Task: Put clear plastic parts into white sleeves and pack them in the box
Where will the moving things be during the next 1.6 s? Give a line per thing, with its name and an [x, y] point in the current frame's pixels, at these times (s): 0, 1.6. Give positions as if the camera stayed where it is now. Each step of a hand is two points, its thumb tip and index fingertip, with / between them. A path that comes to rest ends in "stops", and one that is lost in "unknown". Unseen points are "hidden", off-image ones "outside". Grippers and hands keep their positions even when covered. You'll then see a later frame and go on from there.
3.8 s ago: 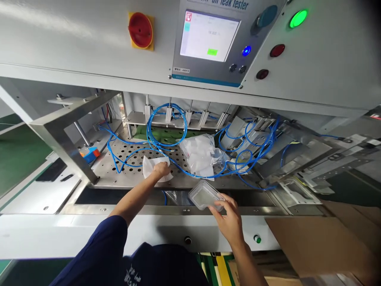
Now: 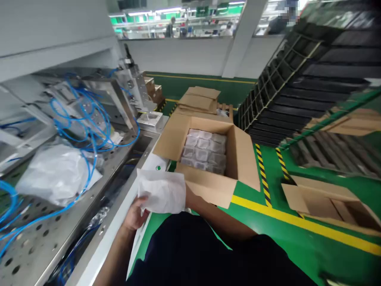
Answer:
white sleeve: [162, 191] outside
left hand: [148, 196]/[148, 193] [344, 280]/[326, 265]
right hand: [163, 192]/[164, 187] outside

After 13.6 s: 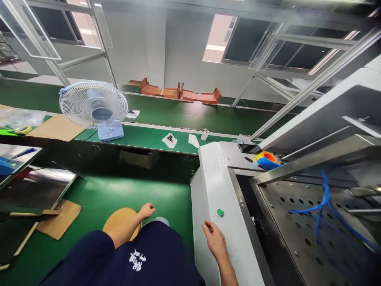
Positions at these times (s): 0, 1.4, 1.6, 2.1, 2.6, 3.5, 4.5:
clear plastic part with black insert: [170, 139] [186, 124] [201, 115] [218, 129] [245, 158] outside hidden
white sleeve: [170, 143] [186, 127] [202, 114] [216, 121] [234, 158] hidden hidden
left hand: [157, 207]/[154, 207] [183, 139]/[179, 131] [196, 137]/[194, 124] [210, 145]/[217, 132] [238, 156]/[236, 164] unknown
right hand: [204, 223]/[202, 221] [200, 149]/[200, 152] [202, 137]/[205, 139] [218, 141]/[212, 146] [240, 180]/[230, 176] outside unknown

